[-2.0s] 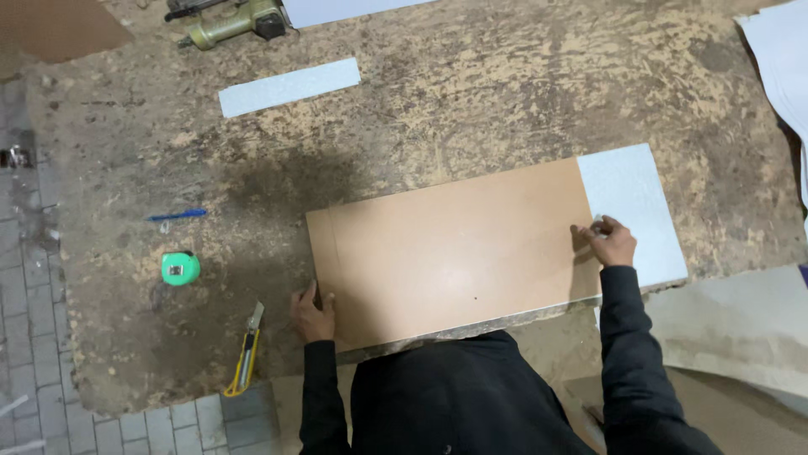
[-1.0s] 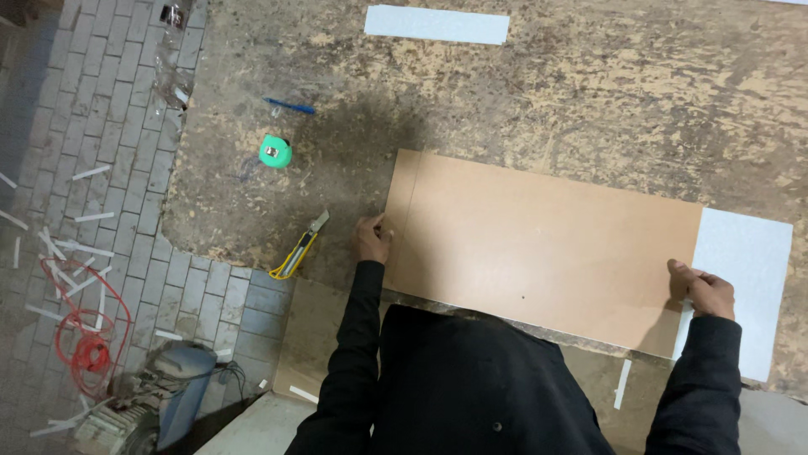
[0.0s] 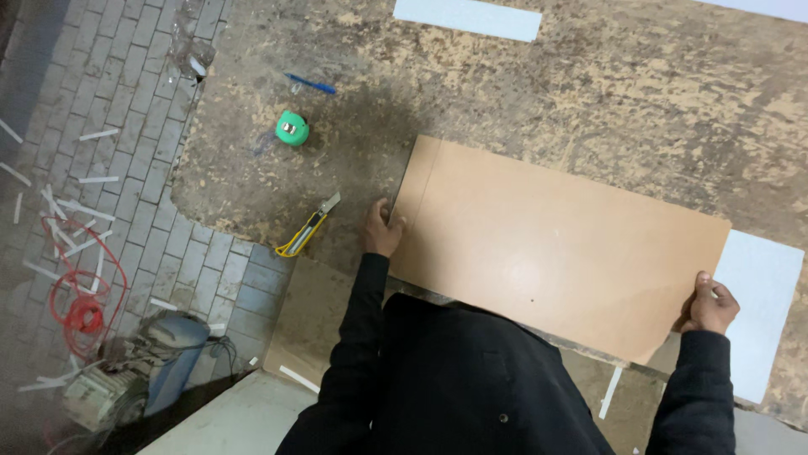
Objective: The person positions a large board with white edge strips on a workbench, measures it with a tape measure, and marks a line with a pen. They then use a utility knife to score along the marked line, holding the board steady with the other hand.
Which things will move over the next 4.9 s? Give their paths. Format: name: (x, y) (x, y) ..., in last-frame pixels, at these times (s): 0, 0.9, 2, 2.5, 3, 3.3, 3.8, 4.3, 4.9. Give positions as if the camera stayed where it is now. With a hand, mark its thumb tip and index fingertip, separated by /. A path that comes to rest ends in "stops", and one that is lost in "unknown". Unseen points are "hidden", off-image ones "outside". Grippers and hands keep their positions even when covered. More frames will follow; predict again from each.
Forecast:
large brown board: (553, 248) (626, 267) (562, 253) (568, 250) (569, 246) (558, 240) (469, 192) (426, 164) (415, 169)
left hand: (407, 212)/(391, 194) (471, 248)/(456, 220) (419, 236)/(409, 209) (425, 234)/(414, 210) (428, 237)/(417, 211) (412, 203)/(400, 184) (405, 174)/(399, 153) (405, 172)/(402, 151) (387, 199)/(386, 184)
right hand: (704, 258)/(700, 267) (797, 308)/(778, 300) (710, 274)/(719, 273) (713, 271)/(723, 269) (712, 281)/(728, 280) (684, 251)/(715, 243) (419, 153)/(425, 126) (424, 142)/(430, 122) (421, 149)/(437, 127)

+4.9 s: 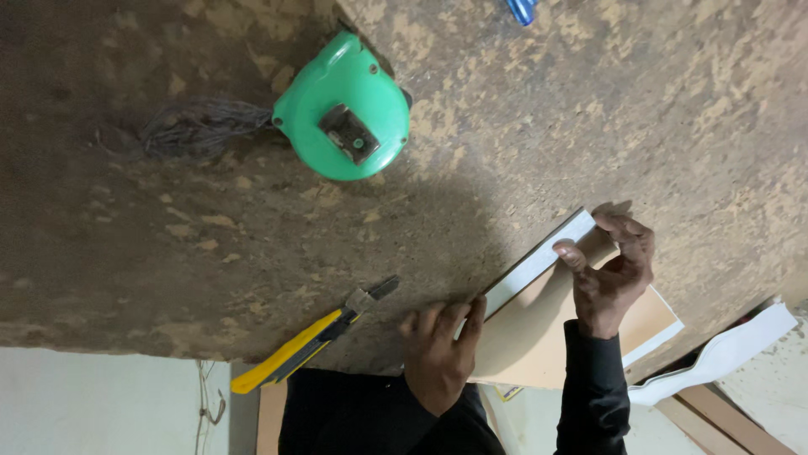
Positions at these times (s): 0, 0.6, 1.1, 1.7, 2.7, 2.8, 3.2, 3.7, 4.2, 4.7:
large brown board: (555, 326) (562, 327) (572, 324) (571, 333) (573, 320) stops
left hand: (472, 319)/(480, 296) (445, 351)/(443, 335) (457, 342)/(453, 332) (458, 339)/(452, 331) (466, 335)/(461, 325) (466, 335)/(461, 325) (468, 332)/(462, 326) (462, 338)/(453, 332) (450, 349)/(432, 346) (441, 352)/(431, 352)
right hand: (551, 247)/(594, 222) (501, 301)/(501, 288) (508, 295)/(502, 286) (494, 329)/(501, 308) (499, 339)/(500, 308) (500, 338)/(500, 308) (501, 337)/(502, 308) (522, 293)/(525, 280) (605, 214)/(606, 191) (597, 218)/(598, 199)

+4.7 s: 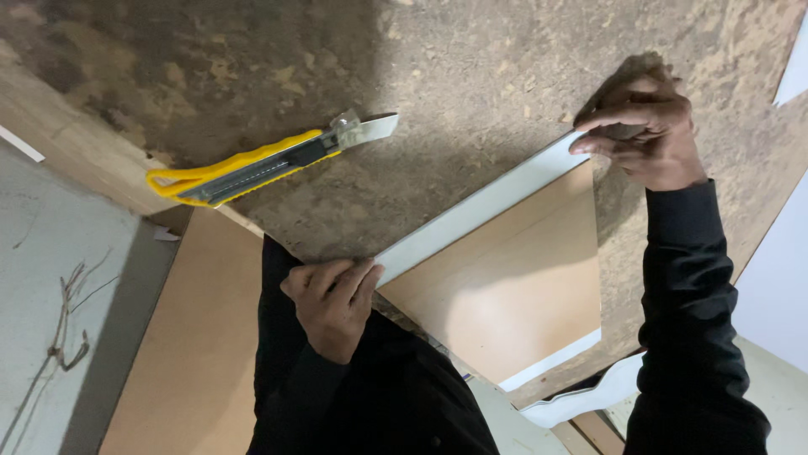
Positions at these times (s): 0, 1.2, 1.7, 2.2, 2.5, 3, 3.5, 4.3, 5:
large brown board: (511, 278) (503, 296) (513, 354) stops
green tape measure: hidden hidden outside (382, 227) (381, 312) (379, 177) (398, 170) stops
left hand: (380, 268)/(370, 263) (367, 264)/(356, 266) (351, 113)/(328, 12) (353, 228)/(409, 182) (345, 301)/(427, 258) (374, 182)/(385, 142) (387, 162)/(399, 158) (388, 159)/(394, 157) (389, 157)/(393, 158)
right hand: (572, 151)/(579, 125) (546, 142)/(563, 119) (432, 254)/(466, 241) (407, 285)/(426, 255) (376, 270)/(387, 247) (422, 216)/(424, 208) (423, 206)/(433, 203) (442, 217)/(454, 190) (415, 232)/(451, 182)

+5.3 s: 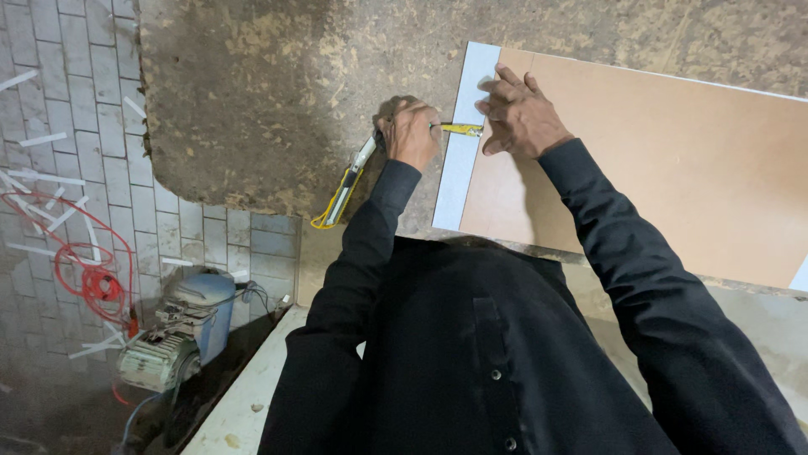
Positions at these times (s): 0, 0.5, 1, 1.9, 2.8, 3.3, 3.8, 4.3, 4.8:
green tape measure: (434, 126) (433, 127) (421, 193) (423, 216) (423, 218) (422, 219) (423, 219) (420, 217) (417, 85)
left hand: (433, 129)/(433, 129) (433, 130)/(434, 126) (421, 196)/(420, 195) (418, 213)/(419, 211) (419, 214)/(418, 213) (419, 216)/(417, 214) (418, 217)/(417, 214) (418, 217)/(416, 215) (442, 33)/(434, 38)
right hand: (490, 158)/(479, 106) (491, 159)/(479, 106) (491, 158)/(478, 106) (464, 194)/(481, 107) (464, 198)/(481, 107) stops

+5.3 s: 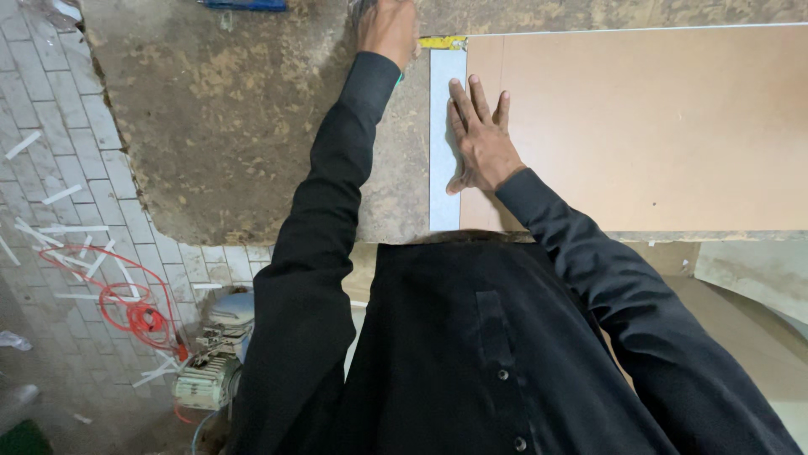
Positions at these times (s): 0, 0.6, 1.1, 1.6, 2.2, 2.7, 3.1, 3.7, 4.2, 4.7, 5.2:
green tape measure: (401, 73) (385, 107) (402, 167) (402, 165) (306, 84) (299, 83) stops
yellow utility knife: (340, 205) (340, 205) (340, 205) (340, 205) (340, 205) (346, 189) (361, 175) (474, 70) (477, 66) stops
left hand: (416, 19)/(411, 25) (407, 58)/(401, 62) (413, 128)/(409, 127) (417, 127)/(414, 127) (308, 19)/(309, 24) (361, 196)/(326, 177) (370, 192)/(353, 177) (479, 98)/(461, 60) (480, 93)/(464, 57) (480, 90)/(466, 54) (480, 100)/(467, 62)
right hand: (457, 198)/(455, 102) (453, 199)/(457, 95) (465, 199)/(462, 88) (467, 197)/(461, 89) (466, 193)/(478, 89) (486, 184)/(482, 84) (494, 188)/(493, 79) (499, 186)/(500, 79) stops

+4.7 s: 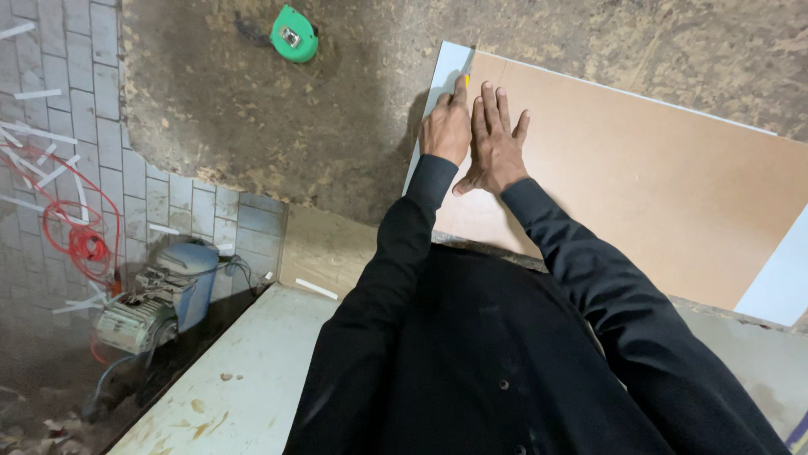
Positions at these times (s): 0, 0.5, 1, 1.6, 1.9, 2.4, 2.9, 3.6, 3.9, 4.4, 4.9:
yellow utility knife: (466, 80) (464, 80) (446, 139) (418, 228) (415, 249) (428, 160) (454, 89) (459, 88) (450, 119) (423, 203) (408, 260)
left hand: (463, 106)/(458, 70) (461, 116)/(457, 77) (445, 170)/(443, 140) (422, 255)/(419, 227) (414, 279)/(413, 249) (433, 182)/(427, 139) (466, 105)/(462, 62) (470, 104)/(464, 66) (457, 137)/(456, 98) (428, 223)/(432, 185) (412, 281)/(415, 243)

